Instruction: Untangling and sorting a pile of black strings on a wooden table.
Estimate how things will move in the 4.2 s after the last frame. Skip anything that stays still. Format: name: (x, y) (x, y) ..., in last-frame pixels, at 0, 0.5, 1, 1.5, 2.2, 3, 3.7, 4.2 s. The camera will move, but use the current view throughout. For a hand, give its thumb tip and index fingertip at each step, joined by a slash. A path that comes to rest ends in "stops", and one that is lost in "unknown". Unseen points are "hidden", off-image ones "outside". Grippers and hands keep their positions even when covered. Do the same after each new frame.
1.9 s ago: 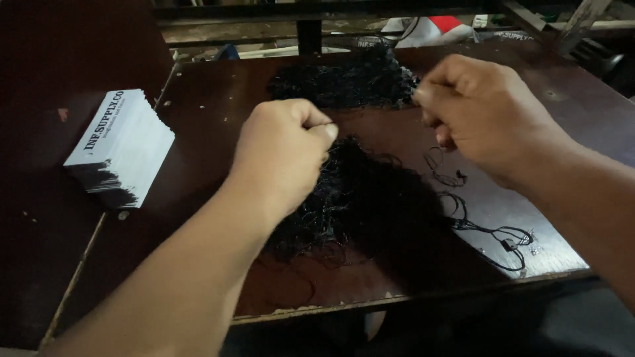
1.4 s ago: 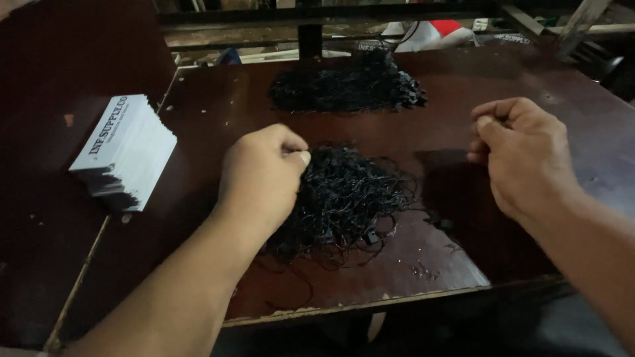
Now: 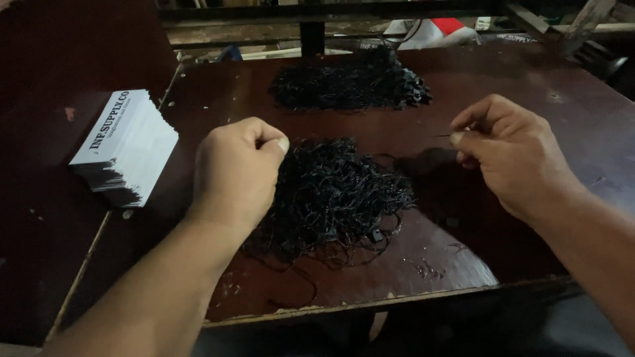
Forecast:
black string with plastic tag fastener: (372, 140) (364, 91) (362, 102) (353, 113) (350, 111) hidden hidden hidden
left hand: (275, 143)/(289, 153) (263, 107)/(278, 81) (268, 112)/(286, 104) (266, 121)/(284, 121) (309, 118)/(282, 106) (307, 168)/(297, 144) (312, 139)/(327, 127) (291, 141)/(302, 137)
right hand: (455, 137)/(454, 132) (455, 88)/(457, 78) (446, 99)/(442, 90) (432, 115)/(419, 109) (392, 116)/(402, 101) (407, 164)/(393, 152) (369, 159)/(354, 145) (373, 154)/(378, 159)

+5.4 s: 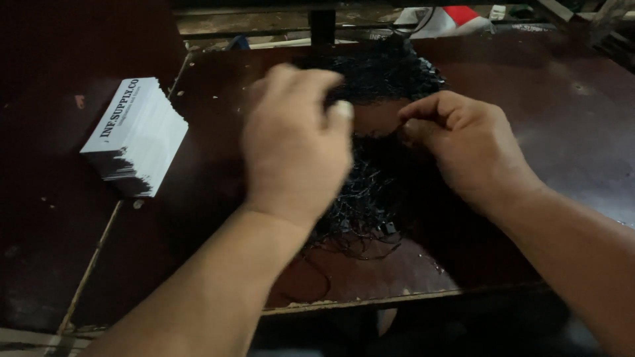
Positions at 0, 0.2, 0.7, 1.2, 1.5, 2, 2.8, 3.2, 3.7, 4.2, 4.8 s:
black string with plastic tag fastener: (395, 132) (391, 118) (397, 118) (375, 117) (378, 119) (404, 93) (392, 120) (384, 114) (378, 125) (400, 99) (381, 97)
left hand: (340, 106)/(338, 82) (382, 117)/(399, 114) (390, 123)/(388, 137) (373, 108)/(374, 131) (360, 107)/(367, 123) (439, 113)/(439, 90) (356, 109)/(362, 132) (379, 96)/(388, 102) (304, 93)/(320, 97) (398, 108)/(414, 98) (306, 92)/(323, 106)
right hand: (407, 128)/(400, 120) (385, 116)/(397, 118) (399, 108)/(409, 122) (382, 123)/(378, 119) (400, 110)/(397, 118) (411, 73)/(410, 81) (425, 120)/(433, 124) (378, 120)/(378, 134) (439, 118)/(429, 112) (409, 94)/(393, 83) (456, 81)/(450, 104)

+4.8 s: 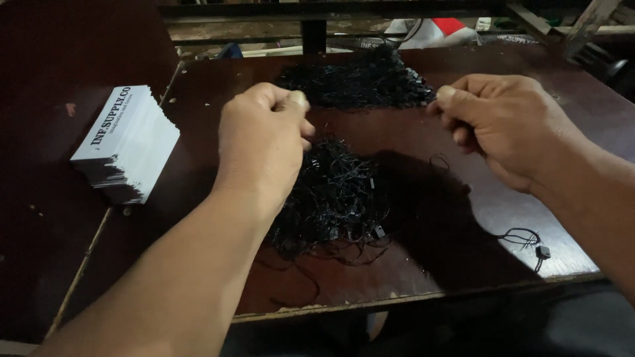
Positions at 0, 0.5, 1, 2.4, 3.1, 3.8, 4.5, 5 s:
black string with plastic tag fastener: (369, 105) (337, 126) (368, 136) (392, 98) (388, 97) (359, 106) stops
left hand: (297, 100)/(313, 114) (315, 78)/(321, 110) (316, 154)/(315, 160) (328, 114)/(330, 110) (308, 104)/(308, 138) (277, 95)/(277, 107) (279, 104)/(272, 121) (280, 106)/(278, 121)
right hand: (440, 91)/(435, 112) (373, 175)/(357, 166) (411, 117)/(406, 118) (457, 78)/(465, 71) (476, 89)/(483, 86) (441, 107)/(444, 98) (441, 105)/(442, 108) (438, 101)/(438, 109)

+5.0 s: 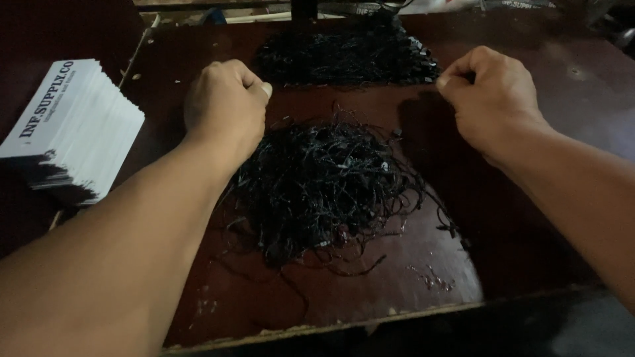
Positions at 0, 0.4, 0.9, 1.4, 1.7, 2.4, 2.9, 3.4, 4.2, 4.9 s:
left hand: (263, 84)/(261, 103) (262, 72)/(262, 89) (265, 68)/(264, 84) (242, 81)/(245, 83) (279, 140)/(273, 139) (244, 129)/(256, 141) (292, 137)/(296, 144) (294, 131)/(289, 137) (298, 134)/(298, 133) (287, 137)/(293, 138)
right hand: (446, 79)/(445, 87) (434, 74)/(435, 84) (430, 72)/(425, 79) (464, 68)/(464, 71) (438, 121)/(434, 117) (449, 119)/(444, 122) (448, 120)/(443, 123) (449, 120)/(442, 126) (424, 147)/(418, 136) (425, 141)/(418, 136)

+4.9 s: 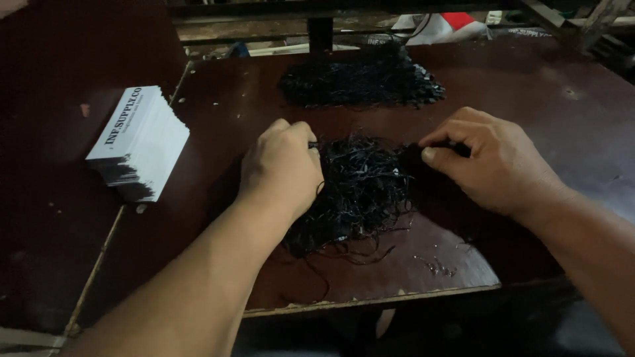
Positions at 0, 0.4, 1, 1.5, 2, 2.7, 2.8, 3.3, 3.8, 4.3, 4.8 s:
black string with plastic tag fastener: hidden hidden hidden (356, 119) (360, 115) (368, 113) (369, 111) (382, 113) (387, 98) (385, 101) (372, 112)
left hand: (308, 148)/(313, 150) (278, 166)/(314, 144) (312, 158)/(314, 152) (335, 126)/(345, 116) (328, 125)/(345, 116) (359, 131)/(365, 88) (355, 130)/(374, 123) (298, 114)/(299, 92) (351, 119)/(352, 138) (318, 116)/(325, 122) (285, 123)/(296, 140)
right hand: (428, 151)/(423, 148) (431, 149)/(427, 147) (428, 150)/(425, 147) (384, 102)/(376, 94) (379, 108)/(380, 108) (368, 102)/(379, 112) (367, 100)/(375, 109) (392, 88)/(396, 99) (427, 75)/(421, 82) (448, 87)/(458, 73) (457, 111)/(451, 105)

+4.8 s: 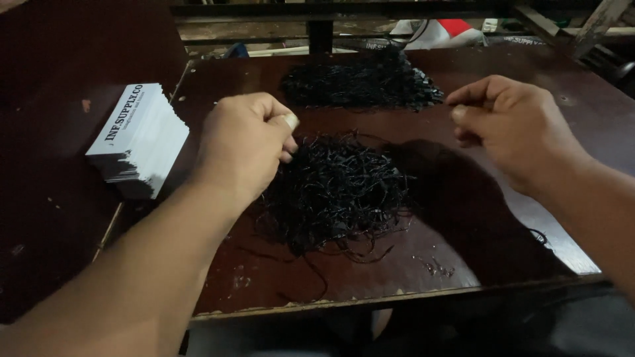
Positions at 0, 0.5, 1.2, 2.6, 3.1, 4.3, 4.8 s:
black string with plastic tag fastener: (373, 111) (370, 107) (356, 113) (355, 109) (354, 106) hidden hidden
left hand: (287, 120)/(297, 137) (272, 120)/(294, 114) (260, 123)/(283, 119) (284, 108)/(282, 118) (284, 99)/(285, 112) (291, 138)/(294, 142) (282, 140)/(284, 154)
right hand: (456, 112)/(450, 106) (458, 104)/(459, 93) (443, 122)/(432, 117) (414, 136)/(424, 111) (404, 122)/(419, 103) (472, 93)/(456, 97) (468, 100)/(450, 105)

